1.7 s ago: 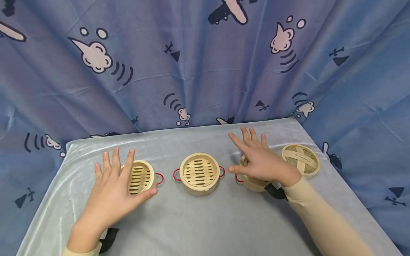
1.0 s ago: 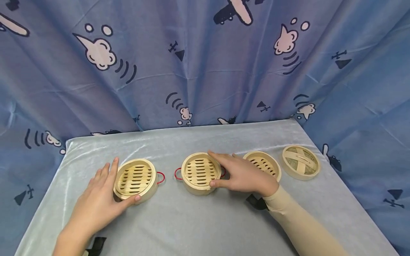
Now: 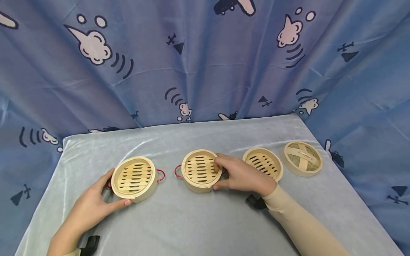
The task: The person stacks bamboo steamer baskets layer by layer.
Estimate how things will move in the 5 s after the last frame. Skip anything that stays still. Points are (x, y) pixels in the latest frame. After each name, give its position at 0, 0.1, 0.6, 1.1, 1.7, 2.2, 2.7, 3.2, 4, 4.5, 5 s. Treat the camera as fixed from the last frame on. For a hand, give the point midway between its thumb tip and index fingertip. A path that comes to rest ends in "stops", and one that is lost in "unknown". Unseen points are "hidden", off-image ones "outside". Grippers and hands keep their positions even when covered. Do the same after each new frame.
bamboo steamer basket with red handles: (201, 170) (201, 170) (199, 169) (192, 168) (168, 164) (144, 169) (129, 172) stops
left hand: (130, 183) (130, 183) (130, 184) (128, 183) (126, 182) stops
right hand: (222, 180) (222, 180) (220, 179) (212, 177) (190, 174) (168, 178) (153, 179) (148, 180) (147, 181) (157, 167) (205, 161)

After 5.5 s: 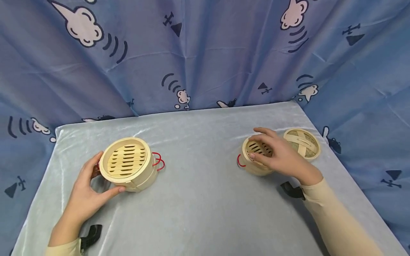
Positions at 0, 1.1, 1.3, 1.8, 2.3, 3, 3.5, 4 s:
bamboo steamer basket with red handles: (260, 154) (262, 156) (263, 156) (261, 155) (257, 152) (257, 152) (256, 151) (252, 150)
right hand: (256, 149) (274, 159) (276, 162) (278, 170) (269, 164) (273, 166) (273, 165) (271, 163)

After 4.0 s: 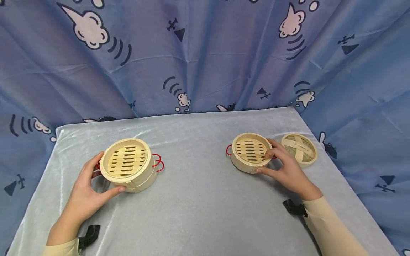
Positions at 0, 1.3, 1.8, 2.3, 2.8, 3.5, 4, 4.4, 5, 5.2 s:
bamboo steamer basket with red handles: (251, 152) (198, 139) (165, 139) (138, 144) (125, 151) (120, 153) stops
left hand: (121, 171) (121, 171) (121, 171) (119, 171) (115, 168) (113, 170) (117, 170) stops
right hand: (269, 166) (219, 154) (189, 154) (163, 159) (149, 165) (141, 167) (140, 162) (157, 153) (213, 138) (227, 137)

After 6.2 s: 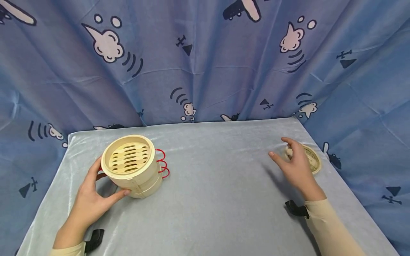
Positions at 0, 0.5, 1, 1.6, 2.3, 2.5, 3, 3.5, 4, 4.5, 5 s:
woven bamboo steamer lid: (303, 160) (303, 160) (300, 159) (301, 159) (301, 159) (300, 159) (298, 156) (293, 153) (279, 146) (257, 140) (245, 134)
right hand: (282, 145) (302, 149) (305, 154) (303, 157) (304, 157) (304, 157) (302, 153) (295, 150) (282, 144) (262, 141) (250, 135)

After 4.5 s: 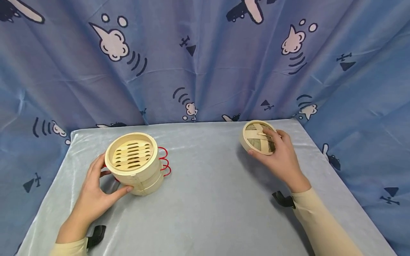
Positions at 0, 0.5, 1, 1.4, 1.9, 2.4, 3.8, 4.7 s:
woven bamboo steamer lid: (259, 139) (247, 132) (233, 129) (224, 126) (216, 126) (202, 127) (142, 140) (127, 147)
right hand: (263, 141) (252, 135) (237, 133) (230, 130) (221, 130) (207, 131) (148, 147) (134, 155)

